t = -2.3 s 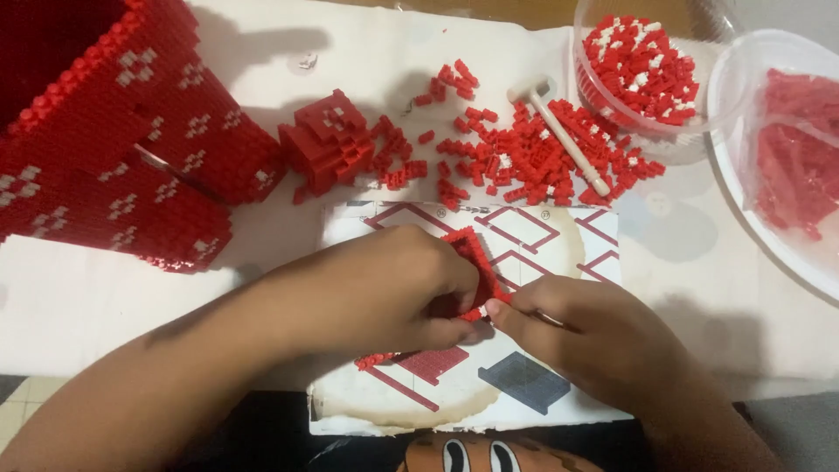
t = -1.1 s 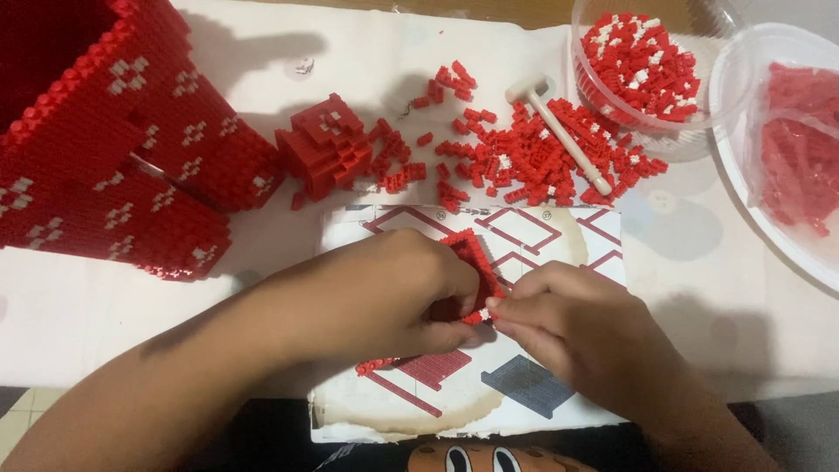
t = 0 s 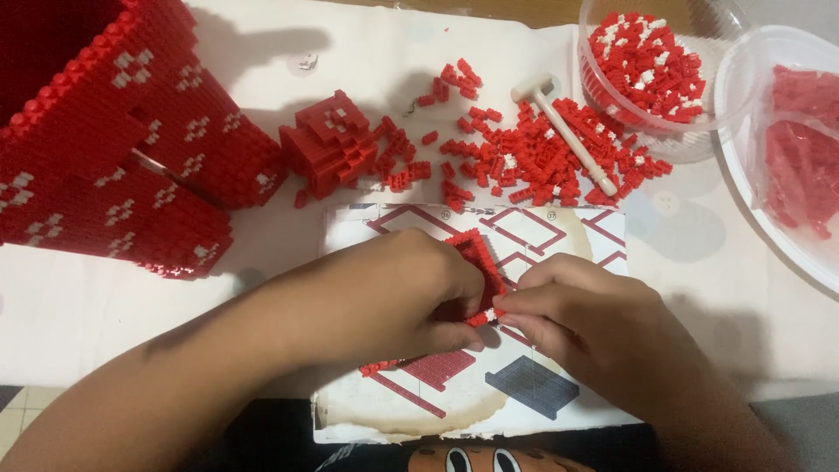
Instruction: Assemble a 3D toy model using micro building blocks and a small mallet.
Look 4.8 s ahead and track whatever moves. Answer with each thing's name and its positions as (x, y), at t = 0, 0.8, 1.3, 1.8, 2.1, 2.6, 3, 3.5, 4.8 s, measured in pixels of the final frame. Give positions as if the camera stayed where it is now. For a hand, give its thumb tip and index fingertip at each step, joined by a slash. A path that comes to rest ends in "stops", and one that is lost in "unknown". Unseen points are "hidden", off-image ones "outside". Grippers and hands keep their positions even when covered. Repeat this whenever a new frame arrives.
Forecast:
red micro-block drawer with white flowers: (459, 291) (458, 290) (458, 294) (449, 299) (447, 296) (445, 301) (446, 299) (445, 298) (434, 297)
small white mallet: (566, 134) (566, 134) (566, 134) (565, 140) (641, 137) (576, 278) (581, 275) (716, 333) (619, 176)
left hand: (476, 349)/(447, 328) (471, 345)/(442, 325) (481, 350)/(438, 324) (484, 336)/(498, 267) (480, 335)/(498, 265) (481, 337)/(500, 270) (480, 336)/(497, 272) (476, 334)/(498, 268) (471, 203)/(468, 211)
right hand: (518, 325)/(503, 307) (528, 352)/(503, 303) (587, 252)/(598, 225) (593, 190)/(601, 183) (690, 203)/(712, 194) (615, 333)/(636, 280) (620, 323)/(622, 301) (718, 380)/(674, 362) (648, 213)/(642, 203)

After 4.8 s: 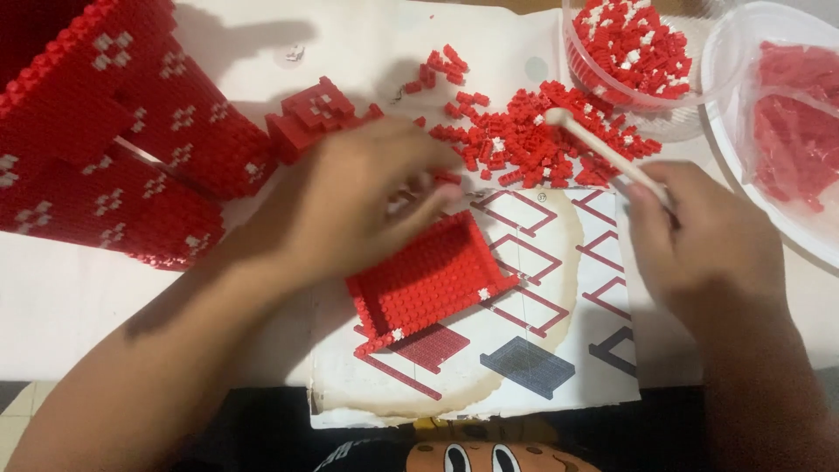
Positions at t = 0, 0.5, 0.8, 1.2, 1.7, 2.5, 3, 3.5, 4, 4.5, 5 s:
red micro-block drawer with white flowers: (429, 279) (429, 279) (429, 279) (429, 279) (429, 279) (429, 279) (429, 279) (431, 281) (453, 274) stops
small white mallet: (606, 152) (584, 146) (567, 140) stops
small red micro brick: hidden hidden hidden hidden hidden hidden hidden hidden (549, 274) (532, 288) (503, 284)
left hand: (458, 182)/(456, 190) (418, 182)/(420, 189) (410, 184)/(440, 183) (414, 179)/(444, 162) (416, 173)/(423, 156) (378, 170)/(391, 135) (393, 170)/(401, 156) (453, 213)/(453, 210) (493, 305)/(429, 278) (483, 312)/(427, 292) (475, 314)/(433, 293)
right hand: (636, 189)/(630, 181) (479, 142)/(480, 133) (464, 171)/(458, 163) (466, 180)/(457, 171) (474, 166)/(470, 158) (530, 126)/(521, 116) (464, 163)/(460, 149) (548, 242)/(544, 236) (583, 287)/(565, 275) (546, 288)/(524, 275) (524, 281)/(501, 279)

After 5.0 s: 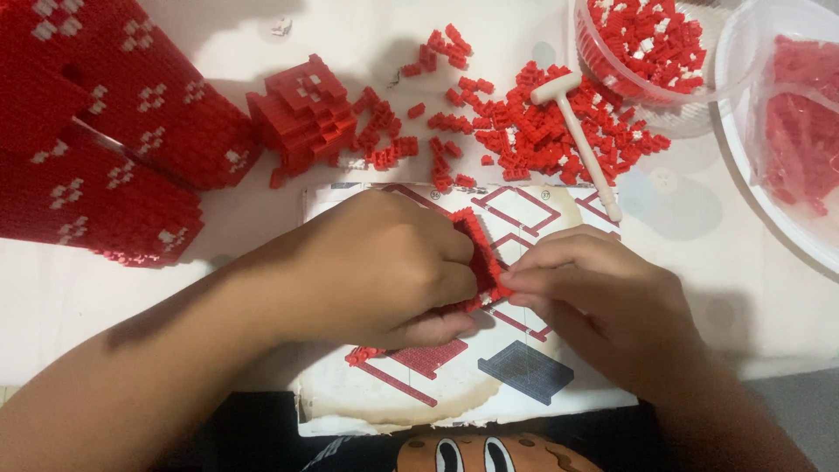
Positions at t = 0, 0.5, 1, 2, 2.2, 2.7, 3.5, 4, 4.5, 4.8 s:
red micro-block drawer with white flowers: (448, 273) (450, 274) (450, 274) (437, 292) (432, 291) (429, 288) (429, 291) (426, 292) (421, 311) (417, 301)
small white mallet: (581, 142) (581, 142) (581, 142) (600, 124) (652, 178) (719, 376) (659, 356) (663, 262) (566, 211) hidden
left hand: (476, 322)/(431, 298) (478, 324)/(434, 297) (479, 321)/(428, 298) (478, 328)/(517, 288) (470, 325)/(518, 289) (463, 323)/(513, 287) (468, 327)/(509, 289) (469, 355)/(510, 253) (425, 330)/(484, 235) (422, 300)/(478, 177)
right hand: (528, 287)/(504, 284) (530, 295)/(504, 292) (502, 307)/(517, 306) (618, 168)/(627, 176) (685, 237)/(666, 242) (693, 363)/(689, 377) (700, 359)/(682, 309) (713, 292)/(670, 296) (594, 234)/(614, 208) (502, 344)/(504, 203)

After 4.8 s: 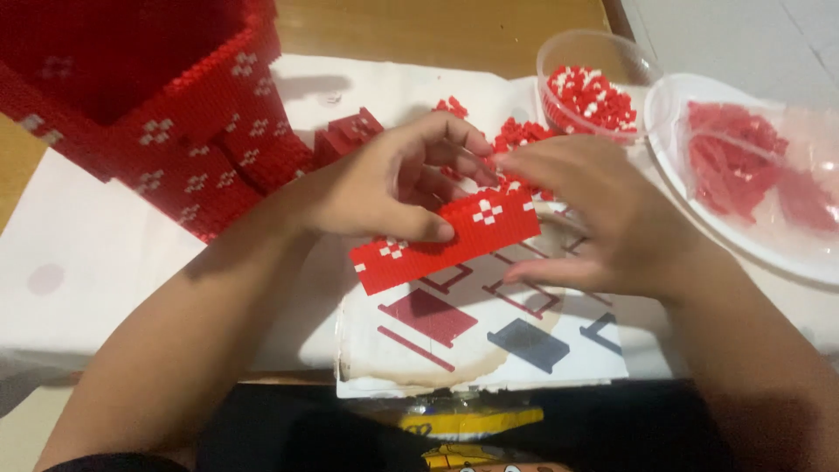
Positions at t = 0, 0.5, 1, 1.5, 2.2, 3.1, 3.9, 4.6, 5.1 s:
red micro-block drawer with white flowers: (447, 237) (495, 148) (497, 157) (500, 157) (519, 117) (514, 155) (514, 195) (479, 126) (487, 133)
left hand: (451, 235)/(484, 153) (466, 236)/(480, 116) (476, 188)/(473, 121) (472, 198)/(476, 94) (483, 189)/(448, 28) (469, 189)/(462, 69) (488, 187)/(479, 108) (454, 117)/(453, 100) (452, 151)/(446, 103)
right hand: (508, 288)/(502, 166) (531, 186)/(532, 120) (513, 211)/(533, 111) (521, 206)/(538, 128) (529, 166)/(543, 132) (521, 209)/(536, 144) (537, 192)/(519, 127) (536, 163)/(541, 137) (673, 54)/(705, 23)

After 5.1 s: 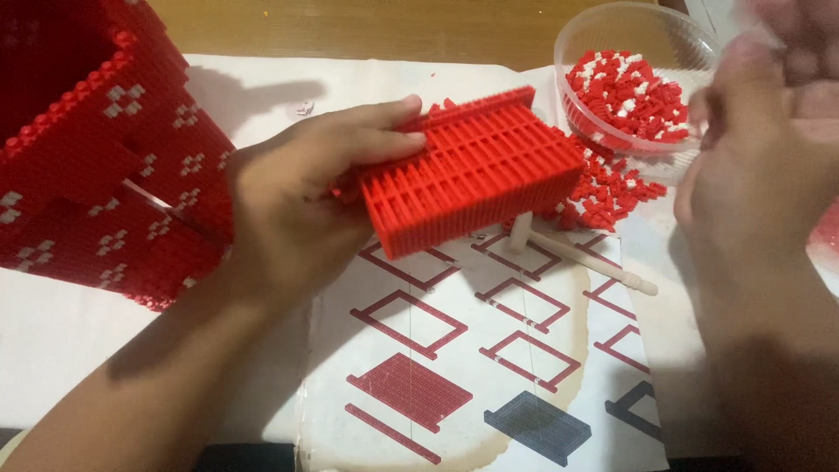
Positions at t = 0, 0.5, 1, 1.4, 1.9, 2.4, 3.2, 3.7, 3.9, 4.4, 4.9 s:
red micro-block drawer with white flowers: (469, 174) (498, 185) (497, 200) (516, 214) (499, 242) (504, 248) (498, 241) (503, 249) (504, 254) (504, 260) (477, 252)
left hand: (425, 196)/(407, 138) (452, 203)/(474, 177) (452, 217)/(464, 167) (468, 260)/(468, 178) (480, 282)/(476, 205) (483, 284)/(488, 221) (481, 276)/(481, 210) (479, 289)/(484, 225) (482, 290)/(486, 231) (482, 292)/(492, 235) (446, 199)/(468, 188)
right hand: (748, 39)/outside (552, 170)/(527, 145) (587, 179)/(538, 149) (542, 260)/(536, 174) (514, 284)/(515, 199) (501, 282)/(518, 204) (500, 292)/(517, 180) (499, 298)/(542, 217) (500, 294)/(540, 231) (497, 296)/(535, 238) (504, 205)/(501, 181)

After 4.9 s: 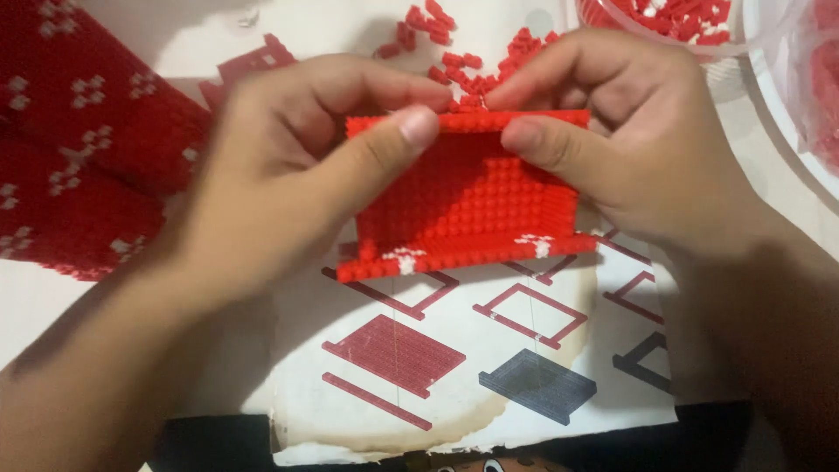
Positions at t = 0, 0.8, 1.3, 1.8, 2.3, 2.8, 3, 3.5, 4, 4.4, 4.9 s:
red micro-block drawer with white flowers: (468, 194) (446, 78) (430, 99) (442, 131) (450, 138) (520, 101) (534, 104) (521, 151) (544, 151) (521, 115) (181, 200)
left hand: (424, 122)/(455, 107) outside/(331, 15) (295, 57)/(335, 35) (328, 74)/(375, 70) (337, 61)/(385, 76) (253, 94)/(417, 42) (379, 239)/(441, 44) (398, 291)/(440, 132) (451, 305)/(483, 114) (404, 292)/(474, 224) (180, 321)/(237, 199)
right hand: (502, 130)/(499, 100) (625, 65)/(629, 67) (525, 176)/(595, 166) (522, 115)/(519, 63) (504, 133)/(502, 61) (531, 88)/outside (542, 94)/outside (628, 73)/outside (593, 64)/(550, 42) (617, 47)/(572, 17) outside/(526, 32)

